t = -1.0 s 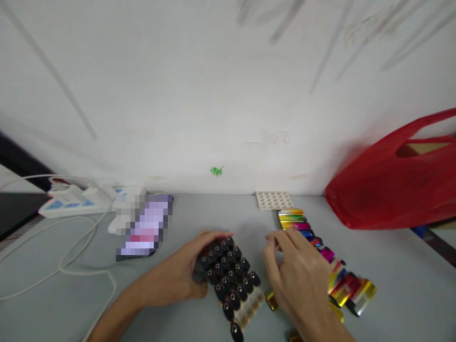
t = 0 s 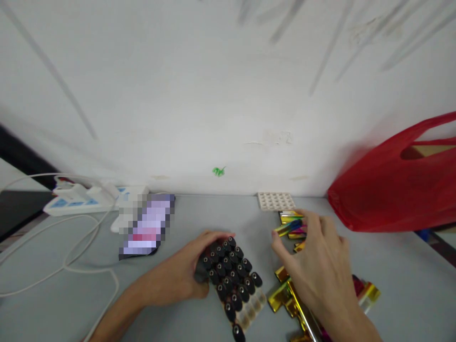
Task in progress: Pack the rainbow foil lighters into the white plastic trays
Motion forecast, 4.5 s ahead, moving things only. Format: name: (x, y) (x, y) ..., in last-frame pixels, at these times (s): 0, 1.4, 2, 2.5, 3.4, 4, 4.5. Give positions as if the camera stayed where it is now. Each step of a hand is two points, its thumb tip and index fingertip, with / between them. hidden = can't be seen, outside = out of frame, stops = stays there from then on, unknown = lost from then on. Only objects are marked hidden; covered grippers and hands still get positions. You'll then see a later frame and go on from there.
white plastic tray filled with lighters: (231, 283) (231, 283) (231, 283) (231, 283) (230, 284) (230, 283) (228, 265)
blue-green-gold foil lighter: (287, 228) (286, 242) (292, 245) (288, 245) (290, 246) (272, 244) (261, 256)
left hand: (206, 294)/(234, 239) (222, 311)/(235, 243) (224, 310)/(236, 244) (227, 311)/(236, 245) (225, 317)/(235, 239) (225, 310)/(233, 234) (228, 295)/(227, 224)
right hand: (280, 230)/(294, 216) (282, 218)/(289, 257) (281, 228)/(296, 261) (287, 220)/(295, 261) (282, 231)/(294, 263) (276, 226)/(259, 231) (262, 236)/(258, 236)

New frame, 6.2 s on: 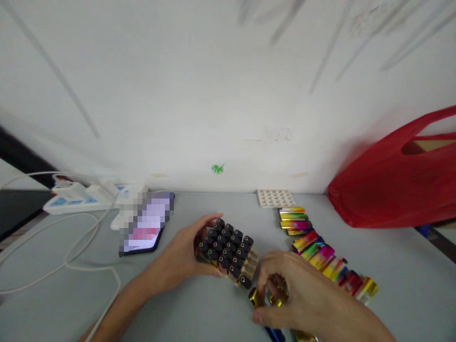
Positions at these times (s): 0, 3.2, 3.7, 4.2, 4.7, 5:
blue-green-gold foil lighter: (267, 319) (247, 269) (246, 266) (247, 266) (247, 266) (238, 268)
gold-silver foil lighter: hidden (304, 305) (307, 291) (309, 279) (269, 213) (274, 222)
left hand: (228, 276)/(224, 217) (226, 277)/(223, 217) (224, 265)/(220, 212) (250, 283)/(193, 208) (249, 279)/(204, 216) (240, 280)/(206, 210)

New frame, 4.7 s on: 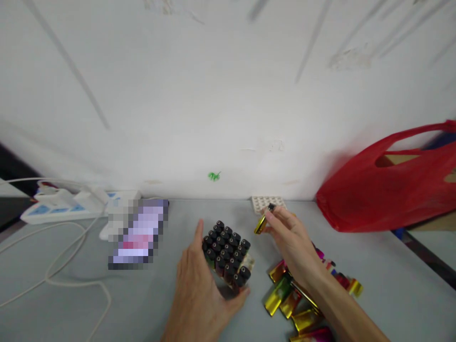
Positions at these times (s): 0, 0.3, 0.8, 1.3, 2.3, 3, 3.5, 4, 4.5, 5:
blue-green-gold foil lighter: (244, 273) (234, 275) (232, 277) (229, 281) (228, 282) (229, 281) (228, 282) (225, 281) stops
gold-silver foil lighter: (264, 219) (269, 228) (275, 234) (280, 245) (278, 245) (277, 246) (265, 254) (241, 287) (240, 281) (235, 279)
left hand: (244, 286)/(201, 223) (235, 288)/(203, 218) (234, 287)/(206, 216) (226, 288)/(209, 216) (226, 288)/(208, 217) (225, 291)/(209, 216) (227, 292)/(211, 215) unknown
right hand: (266, 210)/(266, 221) (271, 216)/(257, 227) (275, 219)/(266, 230) (276, 220)/(287, 258) (270, 227)/(283, 258) (271, 228)/(281, 261) (262, 240)/(250, 249) (241, 299)/(232, 286) (241, 291)/(231, 283) (239, 285)/(233, 278)

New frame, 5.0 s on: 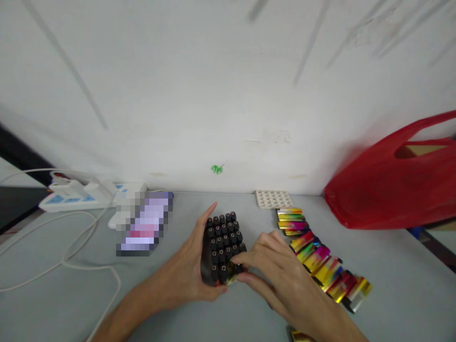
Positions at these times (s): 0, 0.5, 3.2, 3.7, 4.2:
magenta-gold foil lighter: hidden hidden (271, 221) (277, 225) (280, 237)
right hand: (239, 277)/(234, 270) (255, 251)/(247, 243) (271, 220)/(258, 213) (267, 221)/(268, 234) (278, 214)/(281, 254)

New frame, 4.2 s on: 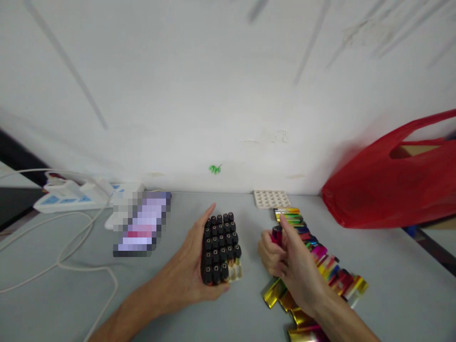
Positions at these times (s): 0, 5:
magenta-gold foil lighter: (277, 237) (233, 268)
left hand: (227, 286)/(212, 206) (238, 287)/(208, 208)
right hand: (275, 214)/(278, 253) (281, 218)/(304, 210)

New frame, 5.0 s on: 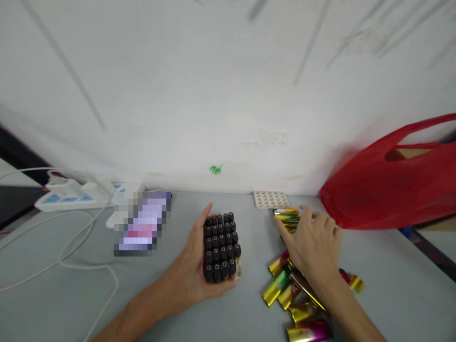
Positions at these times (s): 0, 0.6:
right hand: (280, 218)/(302, 210) (279, 216)/(292, 203)

